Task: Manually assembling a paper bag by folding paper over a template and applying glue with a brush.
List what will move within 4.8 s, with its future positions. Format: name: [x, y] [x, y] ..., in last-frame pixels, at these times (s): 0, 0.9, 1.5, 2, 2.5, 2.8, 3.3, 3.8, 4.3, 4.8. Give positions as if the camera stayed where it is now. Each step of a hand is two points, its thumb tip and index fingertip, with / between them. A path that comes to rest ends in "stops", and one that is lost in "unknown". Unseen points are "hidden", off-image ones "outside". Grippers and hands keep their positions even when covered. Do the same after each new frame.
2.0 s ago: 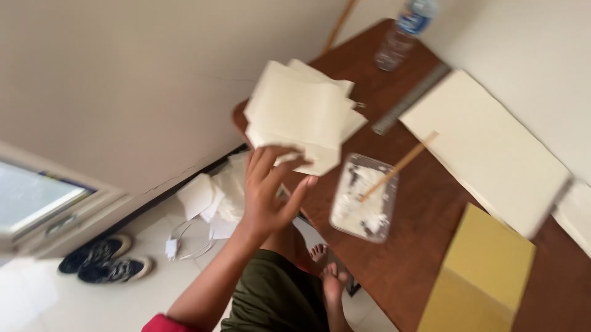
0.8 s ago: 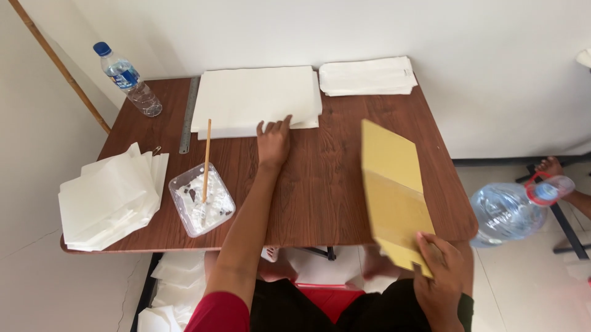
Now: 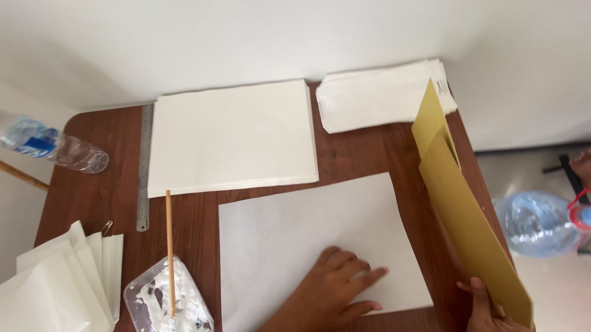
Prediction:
yellow cardboard template: [459, 201] [404, 318] [326, 285] [322, 264] [315, 262] [324, 262] [333, 271] [331, 279] [325, 263] [319, 210]
white paper sheet: [319, 249] [328, 290] [305, 299] [302, 289] stops
left hand: [381, 305]/[383, 271] [326, 314]/[312, 280] [300, 313]/[294, 285] [298, 322]/[287, 285] [294, 316]/[283, 278] [293, 316]/[283, 278] [294, 319]/[284, 281] [293, 321]/[283, 282] [292, 318]/[282, 279] [288, 304]/[277, 268]
right hand: [477, 274]/[503, 267] [450, 308]/[459, 298] [399, 324]/[366, 304] [381, 318]/[358, 300] outside/[350, 302] [367, 331]/[358, 314] outside/[358, 316] outside/[363, 316] [364, 330]/[360, 311] [372, 324]/[376, 296]

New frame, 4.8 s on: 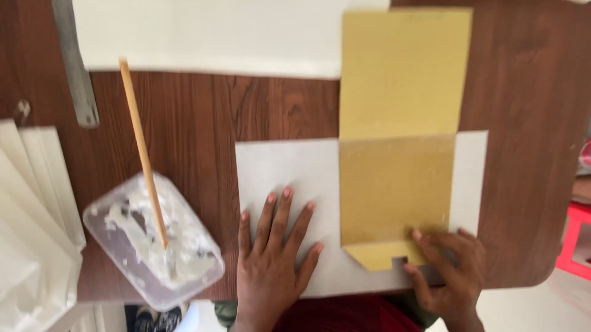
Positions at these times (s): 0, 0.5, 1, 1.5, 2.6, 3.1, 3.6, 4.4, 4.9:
yellow cardboard template: [398, 138] [401, 146] [401, 155] [402, 153] [408, 142] stops
left hand: [321, 243]/[311, 203] [324, 254]/[313, 215] [330, 265]/[313, 217] [323, 255]/[309, 225] [325, 271]/[312, 239] [325, 268]/[311, 237] [326, 268]/[313, 237] [327, 270]/[314, 239] [314, 279]/[307, 252]
right hand: [408, 264]/[419, 238] [405, 266]/[418, 254] [412, 280]/[423, 270] [412, 276]/[422, 267] [414, 267]/[426, 250] [424, 266]/[426, 248] [423, 265]/[428, 247] [421, 268]/[428, 249] [409, 285]/[429, 251]

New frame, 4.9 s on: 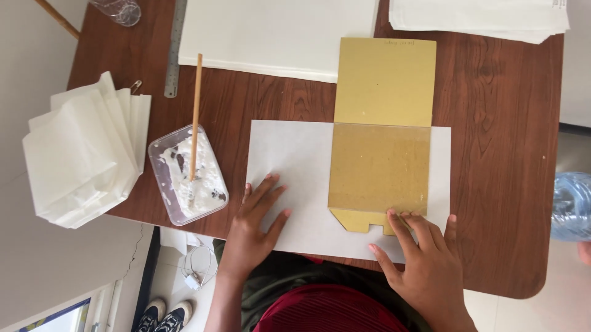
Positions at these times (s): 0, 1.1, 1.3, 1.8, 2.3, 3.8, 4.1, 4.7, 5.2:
white paper sheet: [317, 189] [362, 175] [380, 185] [387, 189] [381, 193] [383, 194] [382, 196] [385, 190] [390, 192]
left hand: [287, 213]/[285, 188] [366, 254]/[370, 246] [384, 238]/[426, 232] [428, 280]/[440, 238] [370, 202]/[379, 160] [377, 230]/[384, 168] [366, 183]/[378, 153] [365, 182]/[378, 140] [368, 185]/[385, 146]
right hand: [374, 247]/[391, 213] [400, 240]/[406, 207] [456, 232]/[448, 196] [443, 236]/[443, 202] [447, 230]/[441, 200] [425, 231]/[419, 217] [417, 229]/[416, 213] [330, 272]/[326, 213] [338, 320]/[331, 252]

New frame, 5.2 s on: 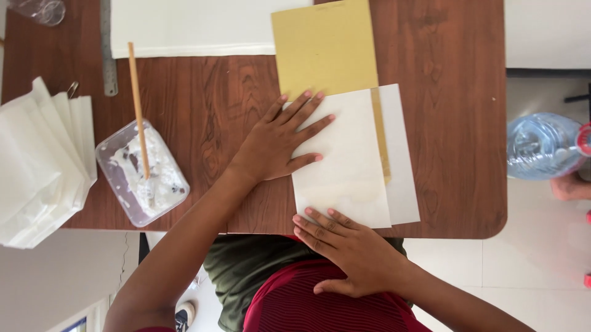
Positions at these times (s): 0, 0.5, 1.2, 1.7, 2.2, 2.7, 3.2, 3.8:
left hand: [323, 157]/[334, 114] [321, 158]/[348, 133] [359, 182]/[361, 130] [364, 181]/[360, 127] [365, 182]/[360, 127] [366, 183]/[362, 130] [363, 186]/[359, 130] [365, 192]/[358, 132]
right hand: [310, 292]/[295, 229] [408, 182]/[392, 172] [407, 180]/[392, 174] [410, 179]/[391, 175] [408, 180]/[390, 174] [382, 216]/[375, 202] [388, 243]/[388, 224] [143, 112]/[165, 112]

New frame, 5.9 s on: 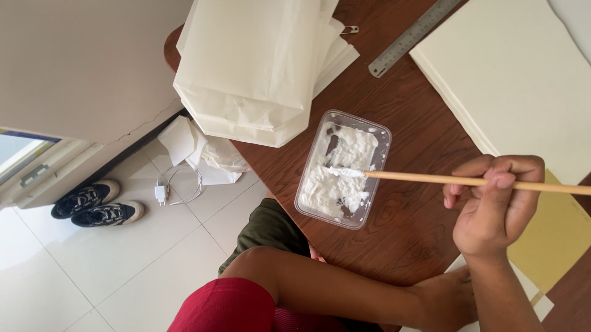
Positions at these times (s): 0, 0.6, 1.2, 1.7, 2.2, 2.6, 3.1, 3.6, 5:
wooden glue brush: [476, 182] outside outside outside outside outside outside outside outside
right hand: [503, 172]/[492, 177] outside outside outside outside outside outside outside outside

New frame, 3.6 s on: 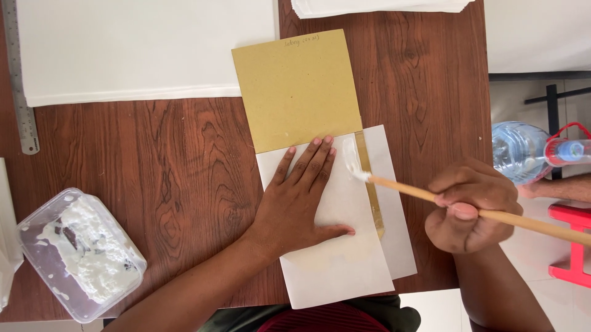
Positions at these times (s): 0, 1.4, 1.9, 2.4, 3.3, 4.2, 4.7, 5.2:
wooden glue brush: [471, 208] [472, 204] [475, 243] [478, 256] [493, 238] [484, 217] [481, 259] [490, 177]
left hand: [356, 230]/[332, 148] [356, 240]/[333, 150] [357, 239]/[332, 149] [358, 240]/[334, 149] [357, 238]/[334, 148] [358, 239]/[335, 148] [359, 239]/[336, 148] [358, 245]/[336, 147]
right hand: [462, 203]/[449, 194] [466, 205]/[453, 192] [482, 255]/[456, 236] [459, 259]/[442, 251] [468, 235]/[448, 232] [451, 205]/[440, 189] [440, 247]/[440, 245] [458, 184]/[444, 194]

